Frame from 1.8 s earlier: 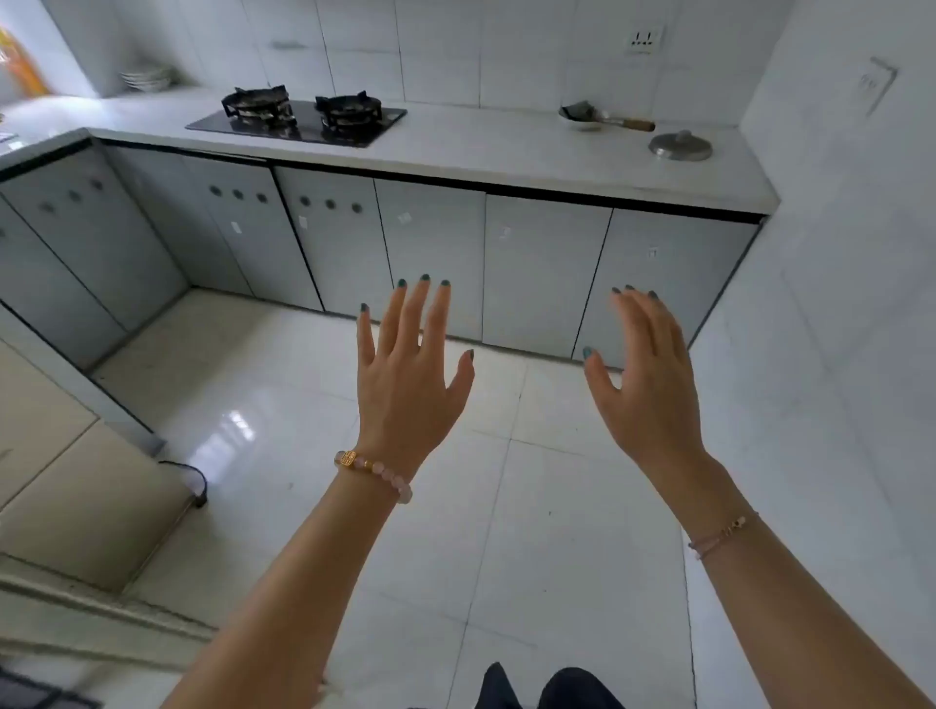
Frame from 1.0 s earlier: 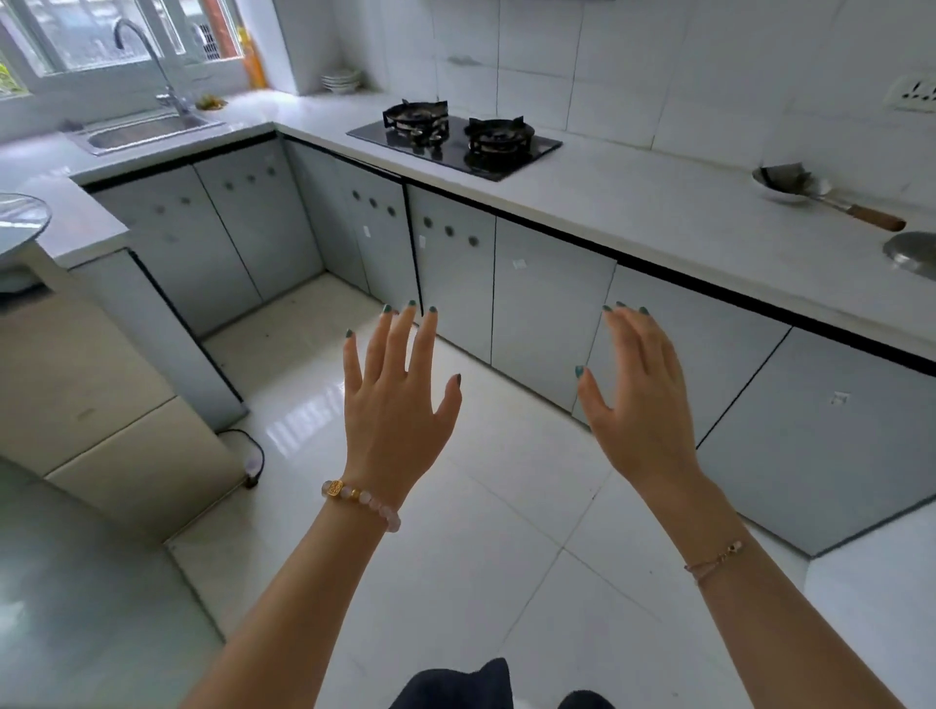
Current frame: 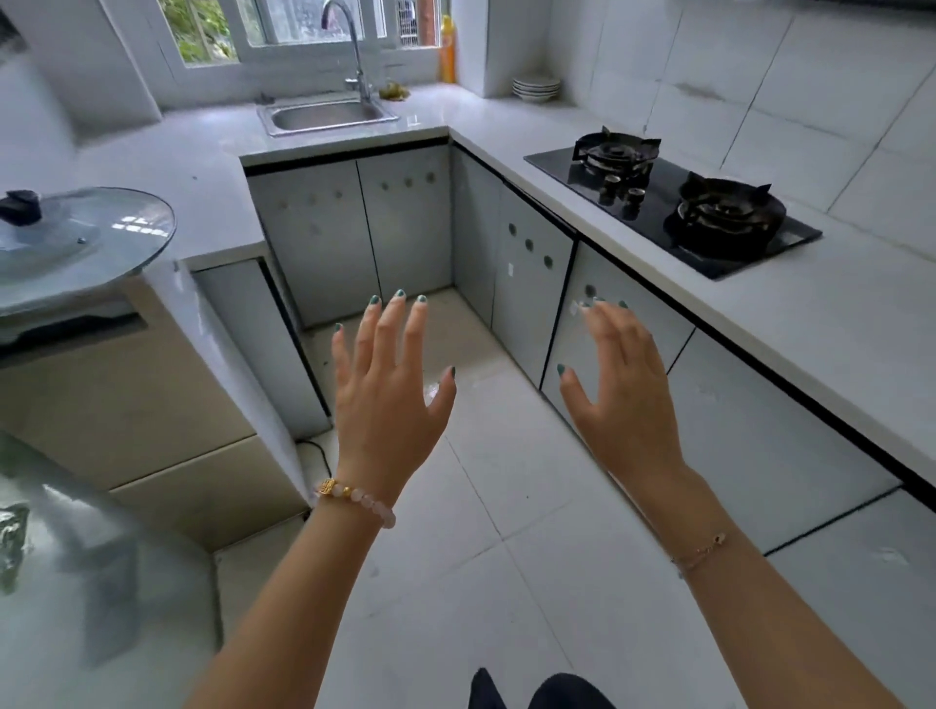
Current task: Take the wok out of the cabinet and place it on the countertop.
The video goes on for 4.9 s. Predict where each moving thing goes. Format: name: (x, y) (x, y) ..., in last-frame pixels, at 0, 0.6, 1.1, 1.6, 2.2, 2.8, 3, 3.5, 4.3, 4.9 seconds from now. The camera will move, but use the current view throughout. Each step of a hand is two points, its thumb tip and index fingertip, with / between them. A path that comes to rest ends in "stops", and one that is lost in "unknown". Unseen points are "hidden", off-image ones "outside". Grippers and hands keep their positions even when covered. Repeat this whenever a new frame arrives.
grey cabinet door with black frame: hidden (272, 242) (272, 242) (272, 242) (272, 242) (272, 242) (272, 242) (272, 242) (268, 237) (297, 207)
left hand: (445, 367)/(416, 305) (426, 229)/(397, 194) (413, 197)/(387, 172) (361, 161)/(337, 145) (301, 166)/(274, 156) (293, 152)/(265, 141) (291, 150)/(263, 140) (274, 168)/(246, 166) (266, 171)/(238, 171) (298, 160)/(272, 156)
right hand: (569, 365)/(585, 311) (498, 211)/(500, 180) (471, 179)/(468, 159) (410, 143)/(408, 128) (339, 140)/(331, 127) (307, 141)/(290, 126) (300, 148)/(283, 136) (272, 180)/(266, 190) (270, 195)/(262, 208) (303, 181)/(297, 185)

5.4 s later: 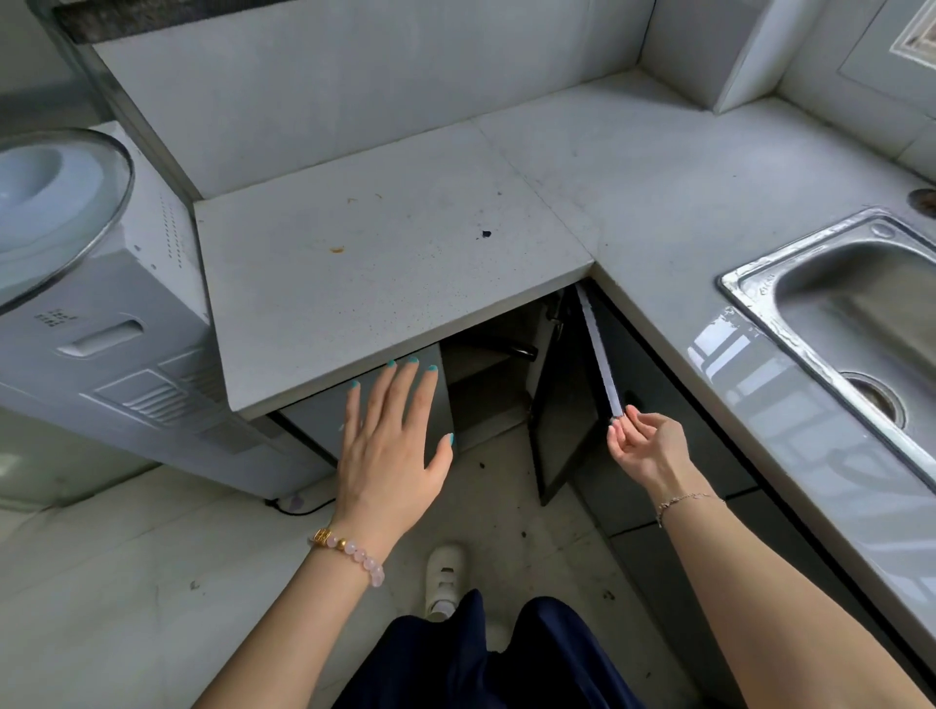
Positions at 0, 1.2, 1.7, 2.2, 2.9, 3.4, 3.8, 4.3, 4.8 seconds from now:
grey cabinet door with black frame: (573, 402) (582, 373) stops
grey cabinet door with black frame: (333, 421) (333, 421) (333, 421) (352, 416) (375, 444) (339, 501) (338, 497) (317, 518) (317, 518)
left hand: (442, 435)/(422, 374) (425, 418)/(408, 374) (380, 374)/(407, 361) (393, 356)/(397, 356) (441, 429)/(421, 428) (319, 568)/(311, 537) (310, 564)/(280, 531) (391, 463)/(362, 419) (480, 429)/(456, 400)
right hand: (630, 420)/(618, 408) (555, 379)/(571, 343) (458, 320)/(488, 277) (462, 306)/(486, 263) (479, 367)/(480, 320) (415, 415)/(408, 361) (373, 452)/(370, 395) (461, 429)/(467, 386) (514, 411)/(514, 376)

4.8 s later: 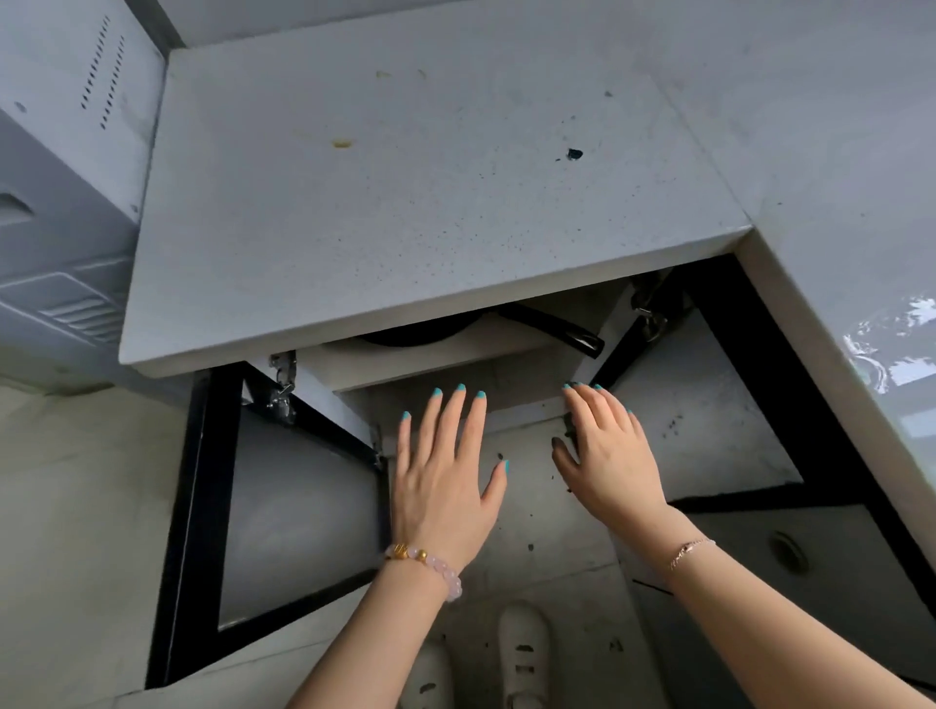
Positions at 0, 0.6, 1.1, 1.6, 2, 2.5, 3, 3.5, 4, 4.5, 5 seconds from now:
black wok with long handle: (421, 330) (421, 330) (421, 330) (407, 309) (415, 316) (414, 325) (434, 340) (436, 367) (466, 442) (511, 496) (383, 648)
left hand: (496, 463)/(472, 405) (495, 446)/(480, 401) (508, 458)/(491, 418) (515, 461)/(492, 426) (520, 439)/(517, 441) (491, 470)/(487, 471) (489, 517)/(485, 518) (482, 537)/(476, 539) outside outside outside
right hand: (555, 438)/(566, 385) (560, 377)/(592, 334) (565, 378)/(575, 365) (518, 449)/(525, 443) (512, 491)/(518, 481) (501, 432)/(491, 433) (430, 432)/(443, 440) (435, 463)/(446, 462) (430, 556)/(441, 566) (413, 621)/(430, 649) (298, 668)/outside

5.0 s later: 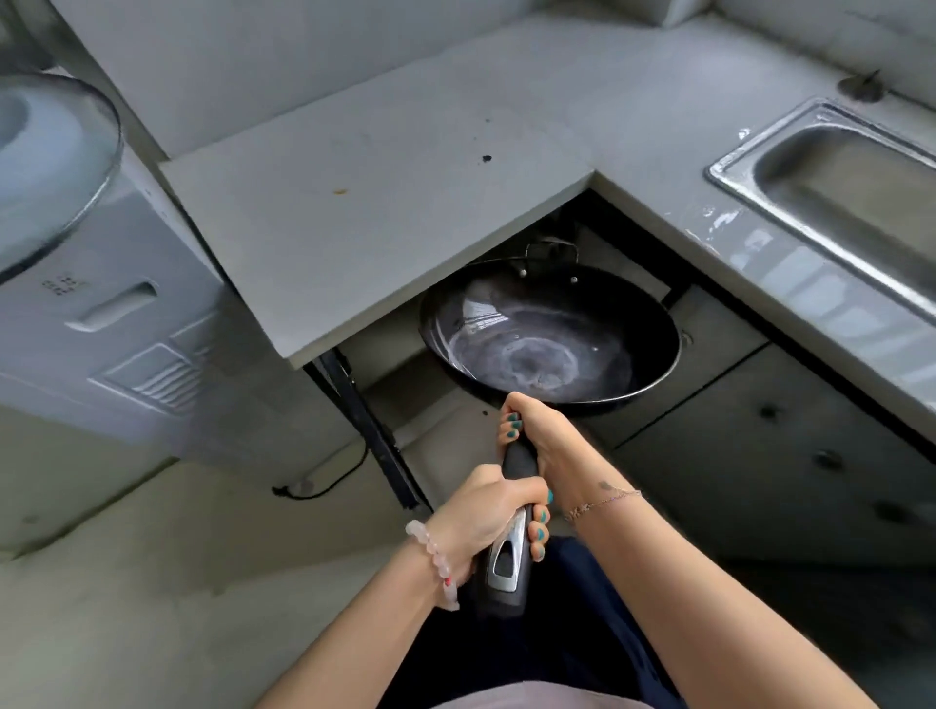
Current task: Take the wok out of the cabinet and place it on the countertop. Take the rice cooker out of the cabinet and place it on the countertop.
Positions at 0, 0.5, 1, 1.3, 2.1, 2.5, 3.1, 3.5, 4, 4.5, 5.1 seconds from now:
black wok with long handle: (550, 333) (669, 368) outside outside outside outside outside outside outside outside hidden
left hand: (551, 499)/(541, 499) (578, 574)/(572, 575) (750, 622)/(757, 619) outside outside outside outside outside outside outside (585, 357)/(566, 294)
right hand: (500, 415)/(517, 410) (558, 427)/(575, 438) (745, 438)/(776, 463) outside outside outside outside outside outside outside (708, 337)/(747, 283)

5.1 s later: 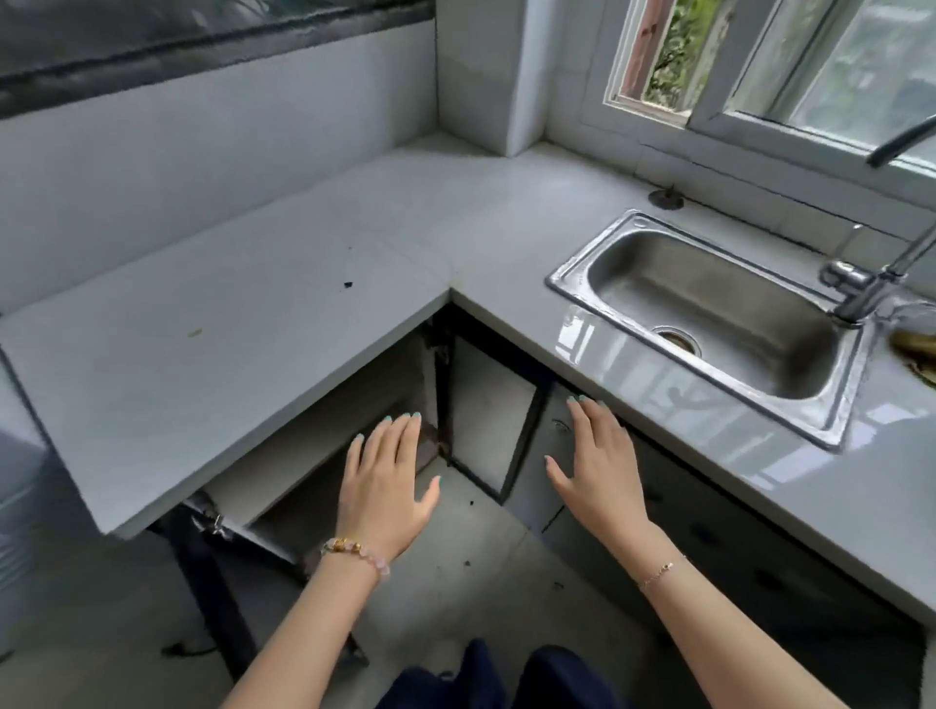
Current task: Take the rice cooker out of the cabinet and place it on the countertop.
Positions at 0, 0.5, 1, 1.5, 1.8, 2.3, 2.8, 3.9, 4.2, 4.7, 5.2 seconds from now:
grey cabinet door with black frame: (490, 406) (490, 406) (490, 388) (485, 391) (431, 410) (411, 410) (411, 410) hidden hidden hidden hidden
grey cabinet door with black frame: (241, 607) (241, 607) (241, 607) (241, 607) (241, 607) (247, 593) (285, 535) hidden hidden hidden hidden
left hand: (434, 490)/(410, 427) (346, 498)/(317, 447) (373, 518)/(337, 478) (353, 568)/(313, 524) (320, 583)/(284, 541) (268, 636)/(242, 639) (334, 527)/(341, 522) (515, 270)/(507, 213) (533, 271)/(545, 212) (641, 389)/(693, 337) outside
right hand: (548, 455)/(575, 398) (510, 438)/(532, 399) (534, 408)/(547, 387) (546, 435)/(538, 400) (469, 472)/(428, 438) (335, 495)/(321, 443) (371, 448)/(366, 388) (605, 269)/(635, 238) (637, 305)/(694, 273) (792, 542)/(925, 556) outside

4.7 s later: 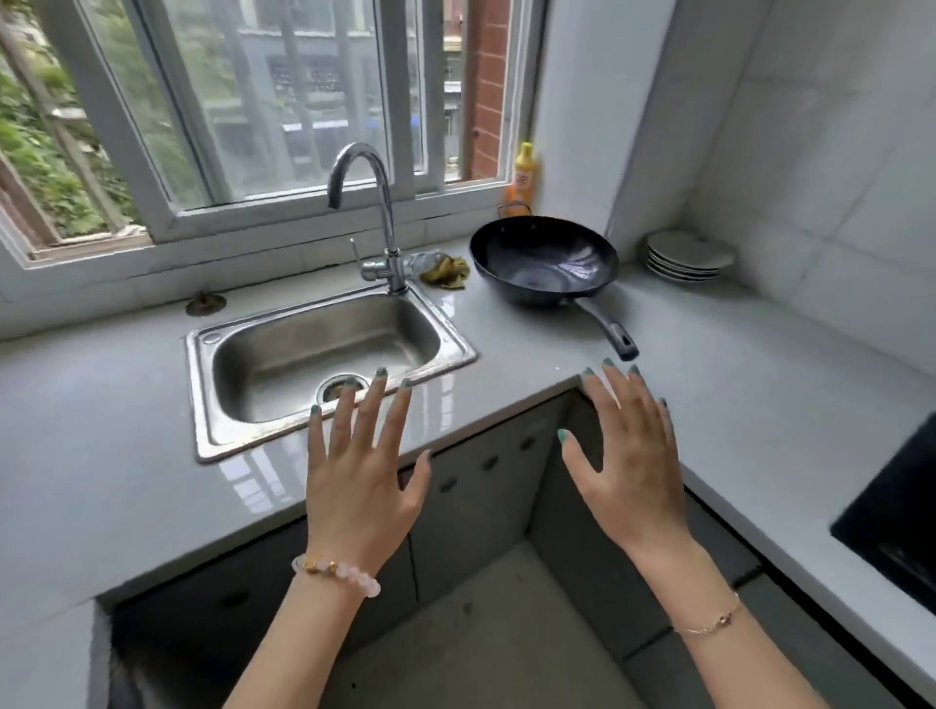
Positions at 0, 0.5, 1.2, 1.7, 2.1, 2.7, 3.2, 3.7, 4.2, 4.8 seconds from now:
grey cabinet door with small sticker: (573, 504) (573, 504) (573, 504) (573, 504) (573, 504) (573, 504) (573, 504) (608, 509) (602, 517) (538, 513)
left hand: (422, 454)/(401, 391) (680, 636)/(663, 534) outside outside outside/(898, 666) (766, 644)/(759, 574) (724, 540)/(742, 555) (718, 521)/(737, 545) (678, 556)/(692, 570) (533, 567)/(526, 557)
right hand: (567, 430)/(587, 376) (843, 652)/(880, 581) outside outside outside outside outside outside (854, 600)/(890, 563) (688, 549)/(723, 512)

